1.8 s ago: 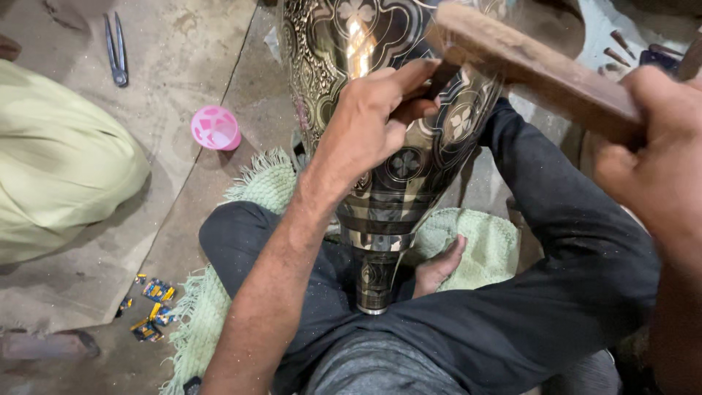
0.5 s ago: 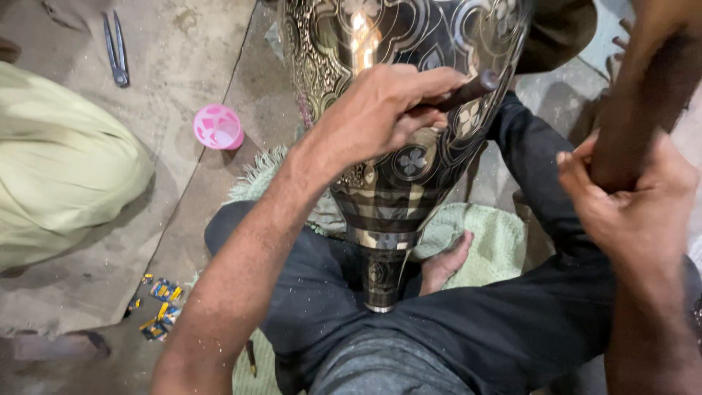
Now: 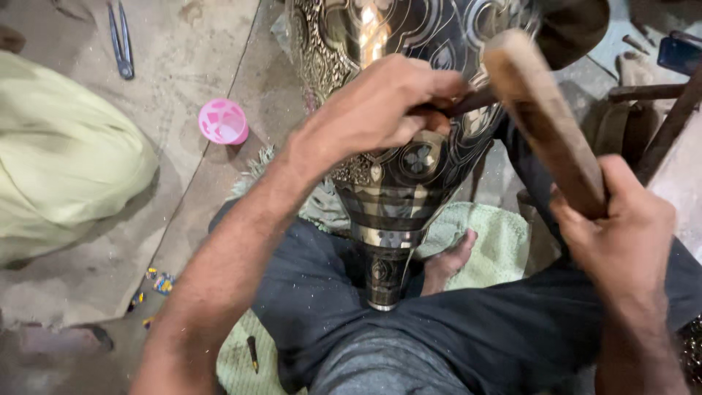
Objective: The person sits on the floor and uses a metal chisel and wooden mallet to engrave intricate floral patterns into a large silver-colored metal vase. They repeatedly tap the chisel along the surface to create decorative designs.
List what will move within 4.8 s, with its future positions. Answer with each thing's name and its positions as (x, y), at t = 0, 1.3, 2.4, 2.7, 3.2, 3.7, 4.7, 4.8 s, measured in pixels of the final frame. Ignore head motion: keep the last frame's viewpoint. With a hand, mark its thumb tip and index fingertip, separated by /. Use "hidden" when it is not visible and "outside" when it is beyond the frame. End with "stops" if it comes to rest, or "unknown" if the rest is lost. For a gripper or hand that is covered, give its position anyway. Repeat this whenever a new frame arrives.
dark metal chisel: (467, 102) (491, 105) (496, 133) (492, 140) (487, 148) (489, 154) (353, 12) (360, 22)
wooden mallet stick: (546, 123) (662, 177) (640, 169) (633, 164) (562, 168) (646, 229) outside outside
left hand: (441, 111)/(471, 93) (458, 127)/(503, 84) (457, 129)/(511, 108) (443, 135)/(506, 123) (460, 139)/(507, 137) (446, 143)/(498, 139) (377, 34)/outside (386, 39)/outside
right hand: (562, 196)/(587, 191) (585, 248)/(601, 227) (553, 210)/(577, 210) (544, 213)/(567, 218) (538, 212)/(559, 224) (541, 218)/(558, 230) (625, 189)/(649, 190) (612, 167)/(637, 166)

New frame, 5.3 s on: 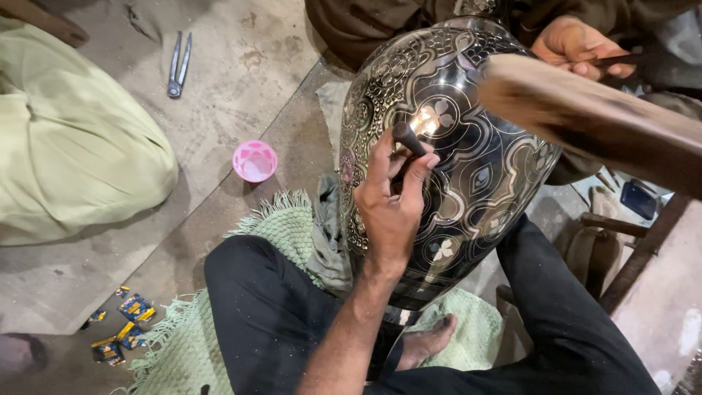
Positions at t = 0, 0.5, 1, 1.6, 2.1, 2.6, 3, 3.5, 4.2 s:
dark metal chisel: (410, 143) (405, 141) (400, 143) (405, 148) (416, 148) (427, 153) (437, 148) (426, 148) (444, 161)
wooden mallet stick: (598, 118) (479, 92) (467, 98) (489, 80) (461, 104) (493, 120) (520, 90) (628, 59) (534, 140)
left hand: (430, 149)/(402, 112) (425, 157)/(395, 130) (423, 151)/(410, 138) (423, 160)/(406, 136) (432, 160)/(423, 144) (438, 162)/(430, 147) (447, 169)/(435, 135) (438, 160)/(432, 139) (453, 165)/(442, 132)
right hand: (569, 174)/(592, 168) (569, 95)/(586, 81) (559, 110)/(584, 87) (578, 97)/(595, 84) (567, 99)/(585, 101) (609, 112)/(619, 122) (617, 125)/(620, 108) (610, 135)/(614, 109) (621, 168)/(627, 145)

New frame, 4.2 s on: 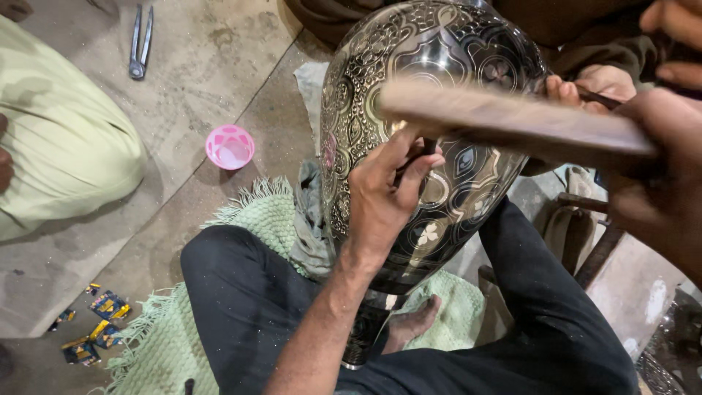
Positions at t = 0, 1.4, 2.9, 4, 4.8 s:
dark metal chisel: (429, 146) (471, 99) (472, 112) (461, 129) (457, 135)
wooden mallet stick: (521, 123) (628, 112) (622, 124) (615, 138) (644, 124)
left hand: (438, 150)/(427, 115) (432, 115)/(478, 74) (450, 130)/(482, 92) (437, 147)/(471, 112) (434, 152)/(464, 124)
right hand: (608, 151)/(616, 127) (604, 229)/(620, 208) (568, 201)/(593, 190) (561, 194)/(588, 185) (571, 206)/(588, 188)

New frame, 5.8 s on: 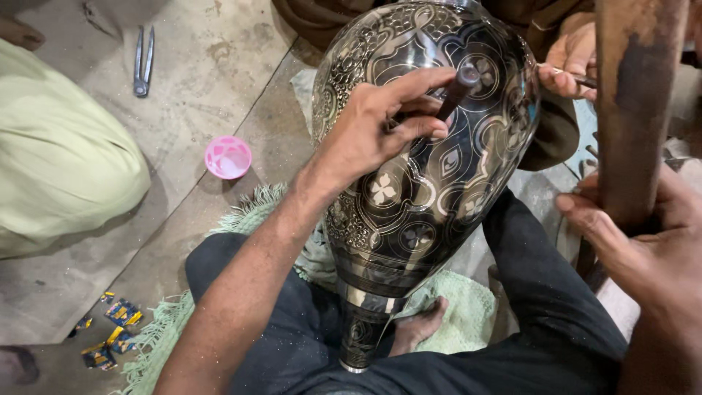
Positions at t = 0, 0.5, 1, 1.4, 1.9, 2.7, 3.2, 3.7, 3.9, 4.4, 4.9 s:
dark metal chisel: (454, 97) (468, 102) (469, 111) (465, 119) (468, 122) (462, 131) (461, 134) (246, 160) (257, 187) (248, 194) (250, 190)
wooden mallet stick: (636, 104) (588, 101) (585, 126) (546, 128) (646, 123) (653, 133) (558, 167) (674, 392) outside outside (452, 394)
left hand: (444, 126)/(455, 75) (456, 130)/(472, 79) (452, 135)/(474, 89) (447, 134)/(471, 102) (438, 133)/(476, 102) (443, 146)/(475, 112) (438, 147)/(471, 121) (264, 169)/(251, 149) (265, 198)/(253, 175) (256, 204)/(253, 181) (258, 200)/(252, 178)
right hand: (579, 206)/(594, 189) (606, 204)/(604, 187) (584, 190)/(604, 178) (564, 197)/(592, 190) (561, 198)/(584, 195) (563, 211)/(584, 211) (557, 224)/(588, 220) (593, 328)/(601, 329) (483, 258)/(487, 259) (465, 380)/(464, 373) outside

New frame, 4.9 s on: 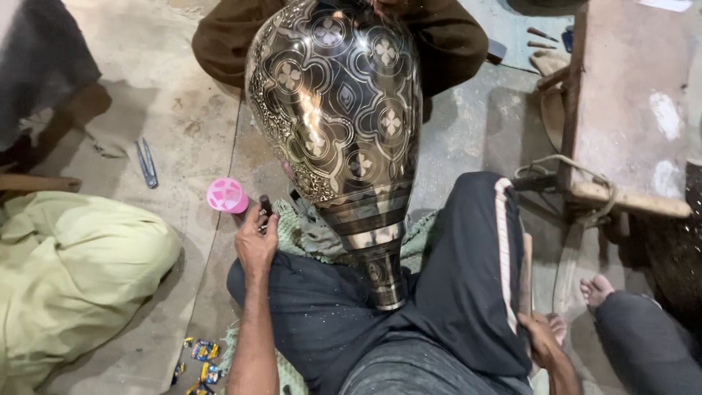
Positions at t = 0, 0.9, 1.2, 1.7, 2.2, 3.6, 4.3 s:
dark metal chisel: (264, 211) (448, 107) (450, 108) (440, 101) (442, 105) (443, 114) (447, 127)
wooden mallet stick: (525, 280) (519, 168) (517, 136) (508, 97) (476, 105) (505, 108) (476, 129)
large engraved metal vase: (342, 126) (387, 112) (363, 132) stops
left hand: (274, 215)/(261, 202) (449, 124)/(452, 89) (443, 128)/(447, 96) (431, 119)/(440, 85) (431, 123)/(441, 90) (424, 130)/(441, 98) (433, 135)/(446, 114)
right hand: (508, 296)/(503, 300) (516, 217)/(522, 203) (521, 186)/(519, 175) (513, 150)/(511, 138) (507, 137)/(509, 118) (495, 159)/(499, 148) (489, 176)/(501, 174)

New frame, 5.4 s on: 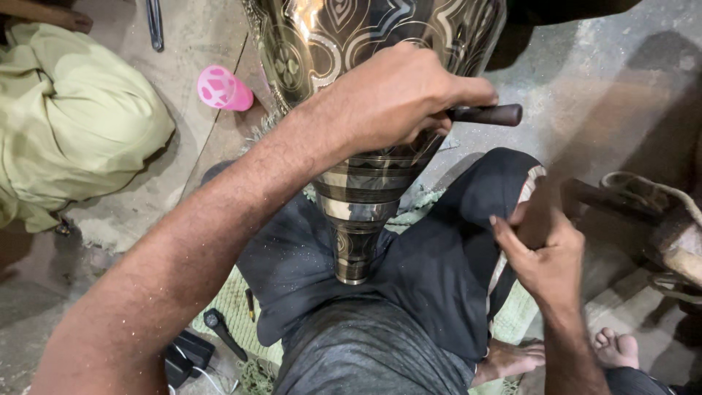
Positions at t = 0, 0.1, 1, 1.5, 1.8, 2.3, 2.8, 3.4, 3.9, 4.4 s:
dark metal chisel: (485, 114) (485, 112) (476, 125) (469, 134) (471, 130) (479, 62) (503, 47) (507, 41) (506, 49) (506, 53)
wooden mallet stick: (554, 187) (607, 164) (549, 174) (597, 204) (586, 194) (538, 179) (522, 142) (666, 98) (603, 97) (632, 108)
left hand: (444, 113)/(492, 88) (440, 109)/(493, 91) (439, 128)/(484, 105) (440, 133)/(474, 113) (436, 132)/(469, 111) (450, 89)/(479, 48) (472, 82)/(503, 22) (484, 69)/(523, 5) (472, 78)/(505, 29) (474, 74)/(513, 24)
right hand: (498, 217)/(517, 216) (502, 217)/(523, 215) (495, 230)/(510, 238) (478, 236)/(496, 239) (484, 237)/(504, 241) (468, 239)/(496, 223) (506, 217)/(527, 191) (592, 156)/(616, 140) (593, 142)/(615, 134) (577, 163)/(594, 151)

